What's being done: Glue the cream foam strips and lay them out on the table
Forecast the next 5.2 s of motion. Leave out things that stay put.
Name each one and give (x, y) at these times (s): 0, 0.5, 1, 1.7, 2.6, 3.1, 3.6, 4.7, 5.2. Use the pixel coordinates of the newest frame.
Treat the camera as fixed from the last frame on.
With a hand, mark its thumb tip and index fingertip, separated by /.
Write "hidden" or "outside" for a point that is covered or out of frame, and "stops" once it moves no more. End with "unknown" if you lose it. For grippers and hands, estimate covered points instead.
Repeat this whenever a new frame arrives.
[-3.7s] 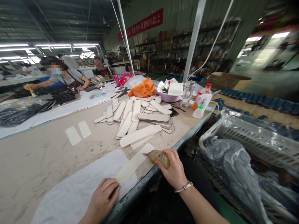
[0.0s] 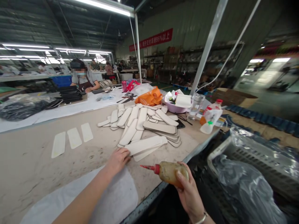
glue bottle with red nozzle: (171, 173) (180, 174) (164, 186) (145, 192) (168, 172) (147, 189) (160, 191) (176, 172) (176, 165)
cream foam strip: (145, 145) (142, 153) (143, 183) (140, 175) stops
left hand: (130, 157)/(131, 154) (127, 165)/(126, 165) (121, 200)/(127, 197) (121, 201)/(126, 198) (122, 200)/(126, 198) (122, 201)/(126, 199) (122, 201)/(125, 200) (122, 198)/(126, 197) (123, 198)/(126, 197)
right hand: (180, 173)/(180, 164) (188, 174)/(188, 165) (167, 189)/(172, 175) (146, 196)/(151, 182) (169, 175)/(175, 166) (147, 193)/(153, 178) (161, 193)/(165, 180) (177, 173)/(183, 165) (176, 167)/(182, 160)

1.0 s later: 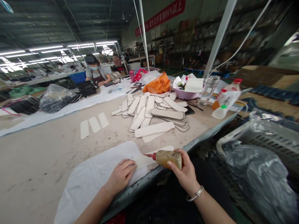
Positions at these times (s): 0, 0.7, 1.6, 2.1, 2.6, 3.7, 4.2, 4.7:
glue bottle with red nozzle: (167, 159) (151, 163) (172, 149) (153, 161) (164, 163) (179, 149) (179, 145) (187, 151)
cream foam strip: (150, 158) (147, 152) (147, 151) (148, 151) stops
right hand: (170, 161)/(175, 152) (152, 166)/(156, 156) (172, 152)/(179, 145) (153, 164)/(158, 154) (164, 164)/(168, 155) (179, 150)/(186, 144) (179, 146)/(186, 140) (187, 151)/(194, 146)

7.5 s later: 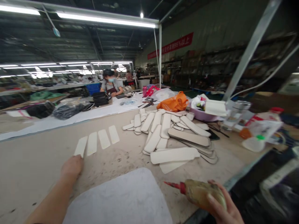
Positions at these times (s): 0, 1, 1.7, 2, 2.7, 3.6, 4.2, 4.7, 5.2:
glue bottle with red nozzle: hidden hidden (235, 204) (231, 210) (196, 220) (211, 201) (193, 219) outside (223, 210)
cream foam strip: (174, 156) (175, 155) hidden hidden (172, 194) (170, 195) (171, 193) stops
left hand: (83, 157)/(82, 161) (158, 166)/(159, 166) unknown

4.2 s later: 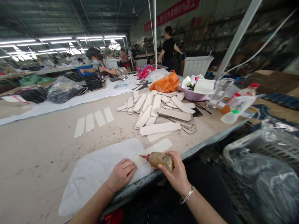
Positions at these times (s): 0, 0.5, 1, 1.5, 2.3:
glue bottle with red nozzle: (160, 161) (158, 167) (182, 156) (165, 160) (186, 149)
right hand: (161, 163)/(167, 154) (158, 169)/(162, 158) (182, 158)/(188, 151) (166, 163)/(171, 154) (186, 150)/(193, 144)

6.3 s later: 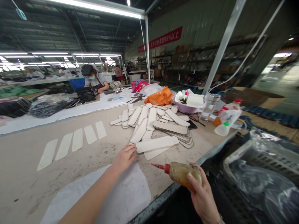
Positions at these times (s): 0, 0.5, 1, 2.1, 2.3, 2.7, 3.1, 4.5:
glue bottle with red nozzle: (183, 174) (192, 175) (177, 184) (167, 186) (180, 176) (178, 179) (156, 194) (185, 178)
cream foam strip: (157, 144) (157, 145) (149, 188) (147, 181) (148, 181) (148, 180) (149, 180) (150, 179)
left hand: (136, 154)/(136, 149) (138, 153)/(139, 153) (130, 208)/(135, 200) (128, 206)/(132, 202) stops
right hand: (190, 174)/(192, 165) (200, 175)/(200, 166) (182, 186)/(184, 171) (168, 189)/(172, 177) (181, 178)/(186, 170) (178, 183)/(184, 172) (157, 199)/(161, 182) (185, 180)/(190, 171)

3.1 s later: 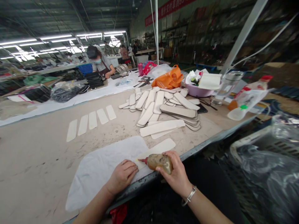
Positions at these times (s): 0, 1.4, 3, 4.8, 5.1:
glue bottle with red nozzle: (159, 163) (186, 153) hidden (179, 150) (183, 151)
cream foam strip: (153, 154) (154, 153) (152, 155) hidden (60, 137)
right hand: (159, 166)/(164, 155) (186, 155)/(192, 148) unknown

